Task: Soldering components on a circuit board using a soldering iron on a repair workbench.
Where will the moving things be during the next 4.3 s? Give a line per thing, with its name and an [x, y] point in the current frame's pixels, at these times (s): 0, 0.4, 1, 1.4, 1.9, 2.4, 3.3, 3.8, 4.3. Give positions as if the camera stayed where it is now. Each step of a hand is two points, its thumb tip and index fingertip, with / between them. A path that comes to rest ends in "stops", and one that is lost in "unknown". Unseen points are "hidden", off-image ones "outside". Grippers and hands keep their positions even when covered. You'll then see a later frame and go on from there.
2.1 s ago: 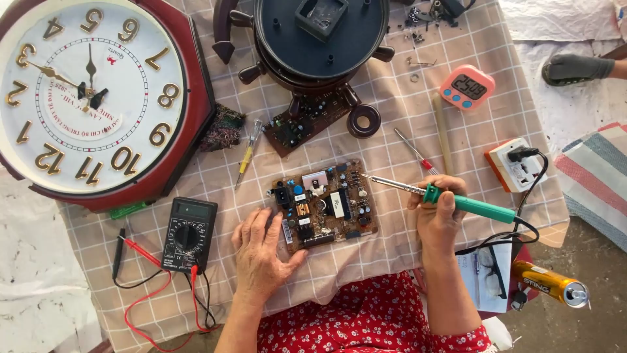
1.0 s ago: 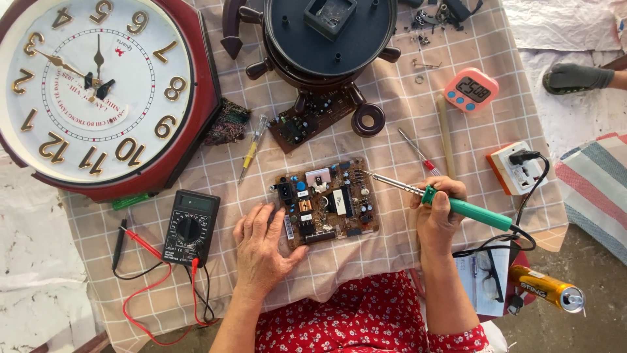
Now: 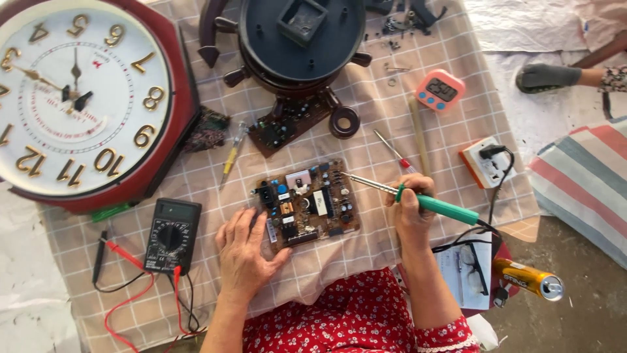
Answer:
left hand: [288, 247]/[263, 215] [289, 246]/[263, 215] [288, 245]/[263, 215] [288, 245]/[262, 213] [288, 244]/[262, 214] [281, 244]/[255, 210] [262, 203]/[251, 186] [264, 202]/[248, 182] [263, 201]/[248, 182]
right hand: [407, 190]/[407, 190] [405, 191]/[406, 191] [404, 190]/[405, 190] [412, 192]/[411, 193] [406, 190]/[407, 190] [409, 189]/[409, 188] [403, 193]/[402, 192] [399, 193]/[399, 191] [395, 198]/[395, 191]

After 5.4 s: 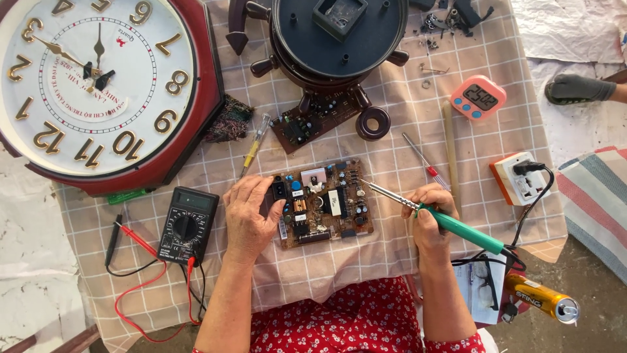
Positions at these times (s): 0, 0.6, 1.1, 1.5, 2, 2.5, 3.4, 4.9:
left hand: [285, 200]/[272, 179] [287, 200]/[273, 179] [286, 200]/[272, 179] [286, 201]/[272, 178] [285, 201]/[271, 179] [286, 200]/[272, 179] [286, 199]/[271, 178] [282, 223]/[261, 199]

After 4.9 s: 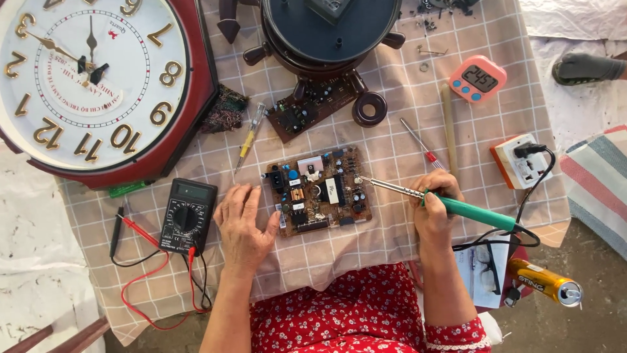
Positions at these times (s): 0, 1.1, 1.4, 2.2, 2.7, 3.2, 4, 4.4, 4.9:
green-handled soldering iron: [433, 199] [431, 199] [432, 201] [433, 205] [433, 207] [430, 202] [429, 204] [429, 208] [443, 218]
left hand: [280, 212]/[258, 189] [279, 210]/[261, 193] [279, 210]/[262, 192] [278, 209]/[261, 193] [279, 211]/[262, 194] [266, 211]/[260, 192] [344, 289]/[351, 266] [374, 266]/[376, 262] [378, 292]/[376, 298]
right hand: [430, 192]/[429, 190] [429, 193]/[429, 191] [429, 195]/[427, 194] [429, 196]/[429, 195] [427, 199]/[429, 200] [427, 193]/[430, 191] [423, 195]/[425, 197] [419, 202]/[422, 200] [437, 211]/[436, 208]

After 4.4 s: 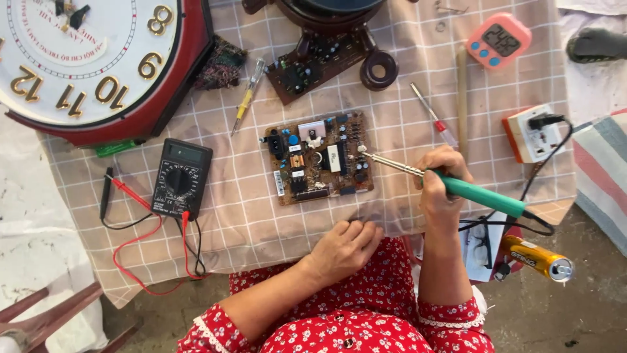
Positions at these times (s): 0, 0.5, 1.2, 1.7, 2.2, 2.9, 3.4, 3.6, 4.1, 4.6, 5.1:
green-handled soldering iron: [437, 178] [452, 188] [442, 184] [439, 183] [439, 185] [437, 182] [437, 179] [450, 181] [444, 183] [449, 170] [449, 170]
left hand: [375, 236]/[377, 233] [378, 262]/[376, 268] [298, 207]/[287, 191] [298, 203]/[276, 183] stops
right hand: [427, 171]/[430, 170] [446, 181]/[445, 178] [439, 177]/[439, 176] [436, 177]/[437, 178] [436, 179]/[438, 178] [434, 176]/[432, 171] [436, 177]/[436, 171] [454, 176]/[449, 173] [442, 175]/[441, 175] [452, 171]/[454, 161] [450, 175]/[455, 151]

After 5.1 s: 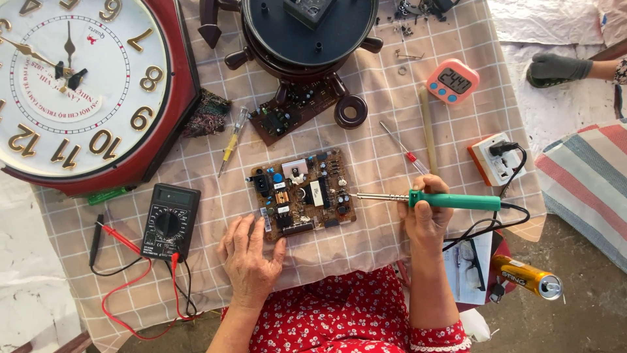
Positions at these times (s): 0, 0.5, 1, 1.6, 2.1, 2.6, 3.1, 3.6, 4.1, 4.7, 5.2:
green-handled soldering iron: [420, 199] [418, 194] [422, 201] [414, 216] [411, 230] [413, 232] [414, 228] [415, 228] stops
left hand: [281, 238]/[261, 220] [281, 236]/[261, 220] [281, 236]/[261, 219] [280, 236]/[261, 220] [283, 240]/[262, 219] [343, 274]/[360, 265] [341, 295]/[337, 305] [328, 276]/[323, 293] [346, 308]/[345, 304] [348, 283]/[355, 279] [349, 281]/[354, 279]
right hand: [421, 203]/[424, 181] [417, 204]/[414, 182] [420, 206]/[418, 191] [409, 220]/[405, 215] [414, 239]/[403, 232] [413, 230]/[404, 229] [414, 225]/[406, 225] [417, 227]/[408, 226] stops

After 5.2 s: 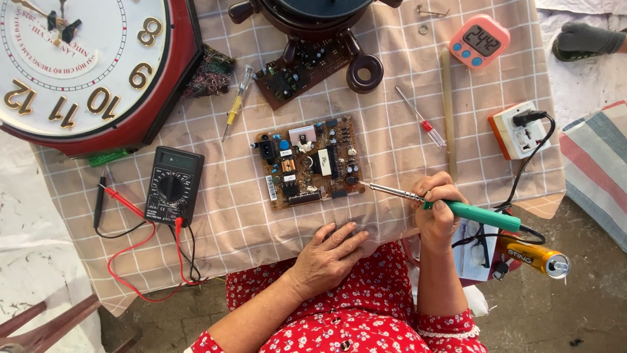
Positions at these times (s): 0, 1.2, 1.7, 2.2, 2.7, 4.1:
left hand: [357, 252]/[362, 250] [357, 251]/[365, 248] [357, 250]/[365, 248] [355, 251]/[364, 248] [355, 250]/[365, 248] [346, 258]/[352, 253]

